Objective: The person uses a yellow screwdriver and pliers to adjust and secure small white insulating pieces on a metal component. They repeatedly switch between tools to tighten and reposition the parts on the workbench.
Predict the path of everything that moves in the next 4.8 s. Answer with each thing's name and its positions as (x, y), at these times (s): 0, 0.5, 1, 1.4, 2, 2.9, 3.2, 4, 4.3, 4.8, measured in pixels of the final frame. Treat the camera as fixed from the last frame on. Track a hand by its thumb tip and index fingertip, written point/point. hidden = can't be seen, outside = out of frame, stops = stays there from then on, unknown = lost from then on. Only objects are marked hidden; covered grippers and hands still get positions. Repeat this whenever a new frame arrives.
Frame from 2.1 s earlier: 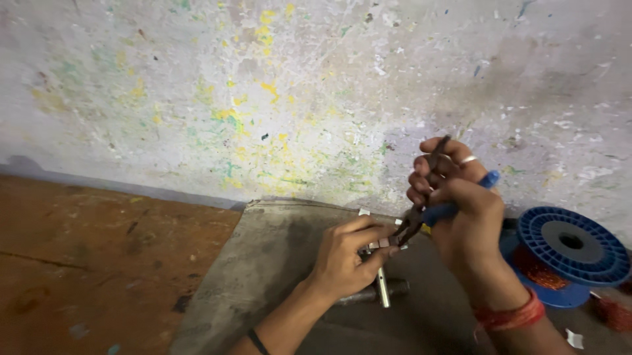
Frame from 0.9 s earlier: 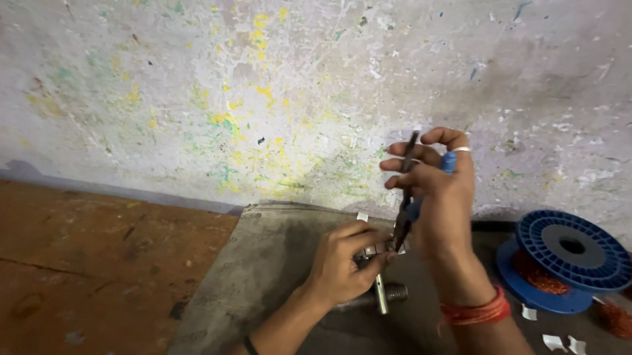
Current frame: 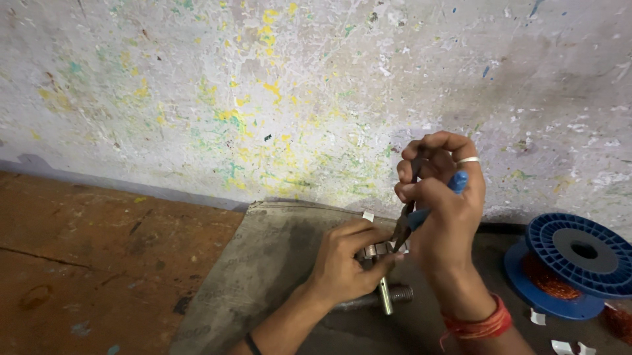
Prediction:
pliers with one blue handle: (411, 213) (418, 204) (428, 205) (426, 194) (415, 200) (422, 197) (425, 203) (428, 204) (419, 202) (406, 209)
round metal stator with shaft: (378, 252) (374, 242) (377, 241) (376, 236) (379, 238) stops
left hand: (398, 257)/(391, 236) (388, 241)/(379, 220) (389, 238)/(381, 222) (381, 230)/(374, 213) (385, 231)/(380, 218) (385, 238)/(380, 217) (383, 247)/(384, 222) (383, 241)/(383, 219) stops
right hand: (414, 190)/(429, 142) (447, 190)/(462, 128) (471, 182)/(480, 136) (467, 171)/(480, 125) (440, 188)/(449, 123) (457, 174)/(466, 117) (465, 181)/(478, 125) (465, 181)/(483, 133) (447, 183)/(455, 115) (419, 204)/(408, 142)

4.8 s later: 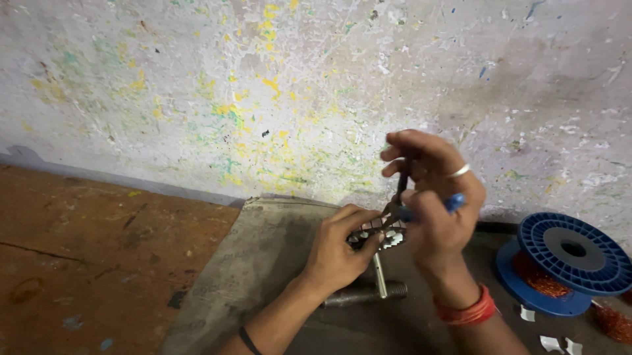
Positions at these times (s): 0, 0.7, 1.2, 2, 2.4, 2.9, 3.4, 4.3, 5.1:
pliers with one blue handle: (402, 203) (403, 210) (415, 200) (413, 203) (414, 205) (394, 204) (414, 207) (405, 212) (425, 203)
right hand: (415, 199)/(406, 137) (419, 199)/(416, 184) (450, 181)/(450, 151) (441, 190)/(432, 154) (440, 189)/(430, 154) (392, 210)/(373, 153) (449, 194)/(437, 158) (404, 205)/(397, 178) (467, 179)/(473, 159)

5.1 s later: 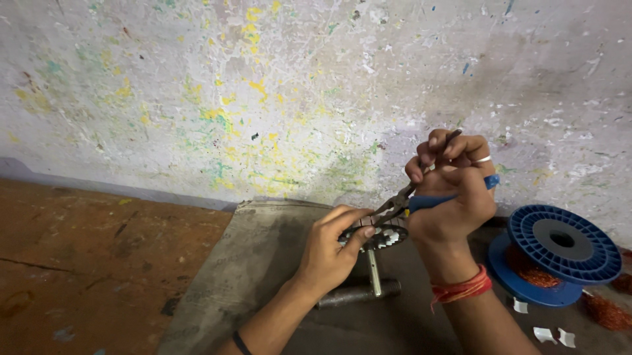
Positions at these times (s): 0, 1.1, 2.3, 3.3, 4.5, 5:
pliers with one blue handle: (411, 198) (412, 192) (397, 278) stops
yellow screwdriver: (409, 215) (409, 215) (438, 247) (453, 180) (465, 196) (465, 197)
left hand: (373, 229)/(370, 211) (372, 227)/(370, 212) (374, 231)/(375, 216) (383, 243)/(381, 228) stops
right hand: (452, 173)/(456, 154) (456, 161)/(451, 133) (447, 250)/(456, 241) (453, 203)/(439, 204) (406, 220)/(425, 210) (404, 221)/(424, 211)

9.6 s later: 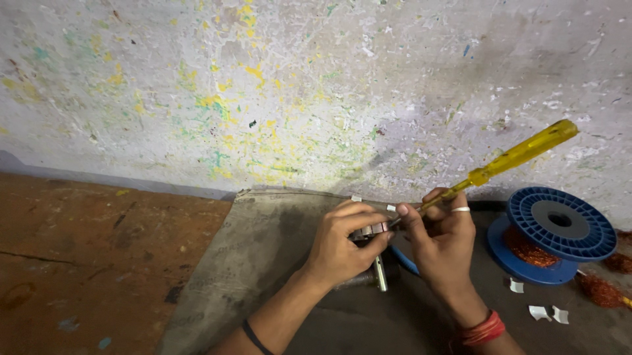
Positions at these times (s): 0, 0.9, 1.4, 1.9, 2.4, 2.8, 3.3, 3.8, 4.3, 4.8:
yellow screwdriver: (473, 179) (471, 180) (472, 180) (471, 178) (466, 175) (467, 176) (462, 172) (466, 172) (470, 178) (472, 177)

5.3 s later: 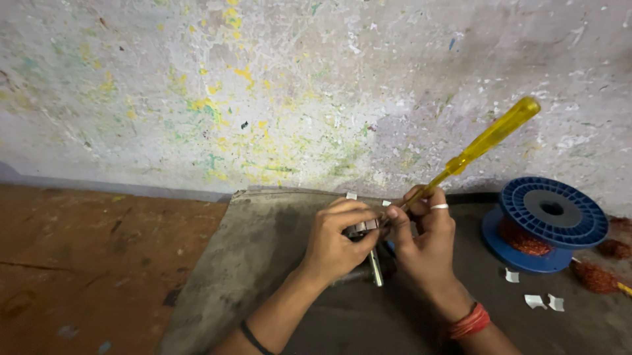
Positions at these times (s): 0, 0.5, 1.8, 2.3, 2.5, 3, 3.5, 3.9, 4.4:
pliers with one blue handle: (393, 248) (393, 248) (393, 248) (393, 248) (393, 248) (393, 248) (393, 248) (432, 271) (431, 272)
yellow screwdriver: (451, 169) (460, 173) (450, 167) (448, 168) (454, 170) (484, 172) (435, 231) (413, 230) (413, 230)
right hand: (396, 206)/(409, 199) (397, 204)/(411, 197) (395, 204)/(410, 195) (394, 208)/(408, 195) (394, 207)/(409, 195) (431, 202)/(438, 193) (446, 238)/(442, 229) (416, 273)/(416, 247) (429, 274)/(426, 251)

